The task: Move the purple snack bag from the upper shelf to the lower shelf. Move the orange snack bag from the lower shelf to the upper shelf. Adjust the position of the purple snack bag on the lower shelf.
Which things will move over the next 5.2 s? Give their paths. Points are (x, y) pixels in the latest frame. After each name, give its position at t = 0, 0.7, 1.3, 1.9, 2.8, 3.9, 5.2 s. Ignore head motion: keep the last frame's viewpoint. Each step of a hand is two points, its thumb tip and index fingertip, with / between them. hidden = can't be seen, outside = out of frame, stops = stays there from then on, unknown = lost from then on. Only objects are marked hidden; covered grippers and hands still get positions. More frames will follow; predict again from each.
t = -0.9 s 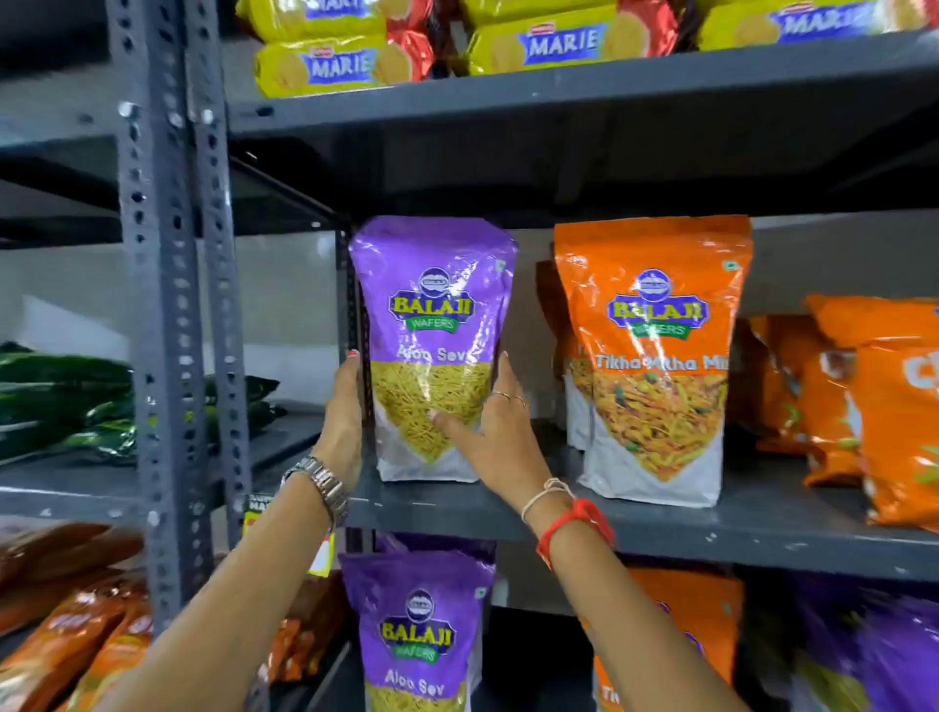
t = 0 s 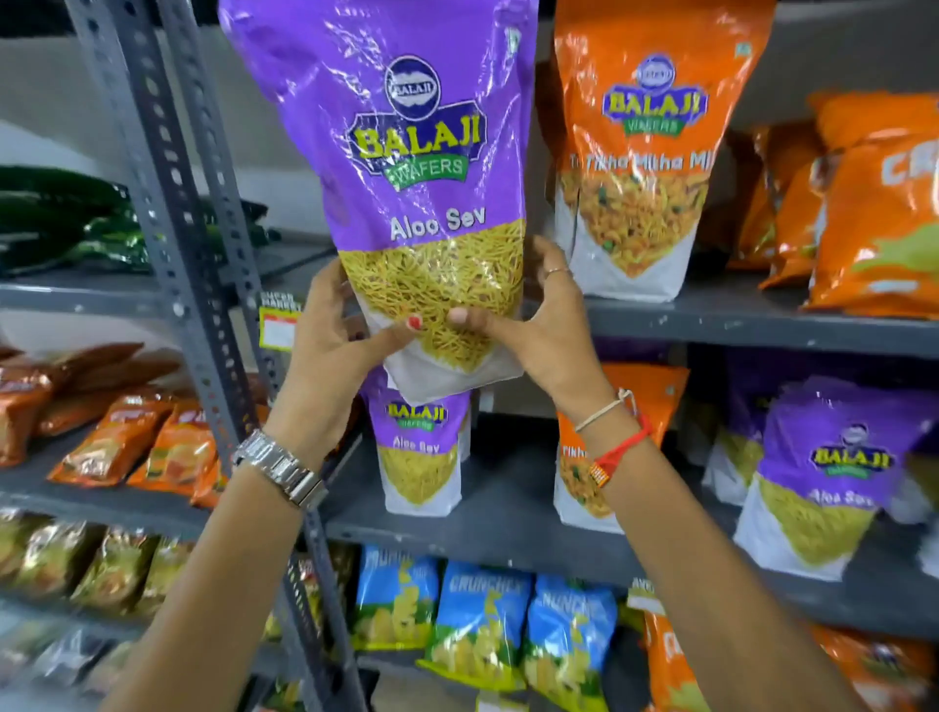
purple Balaji Aloo Sev bag: (414, 183) (494, 447) (499, 431) (499, 431) (499, 431) (499, 431) (522, 437)
orange Balaji Tikha Mitha Mix bag: (613, 437) (613, 437) (613, 437) (610, 438) (609, 353) (414, 149) (411, 249)
left hand: (421, 320)/(376, 263) (499, 534)/(456, 484) (513, 513)/(482, 475) (601, 483)/(567, 470) (571, 453)/(538, 409) (385, 220)/(378, 209) (496, 466)/(483, 451)
right hand: (446, 310)/(506, 244) (516, 524)/(539, 473) (562, 487)/(584, 469) (603, 498)/(634, 480) (616, 469)/(651, 438) (415, 212)/(447, 216) (527, 463)/(544, 456)

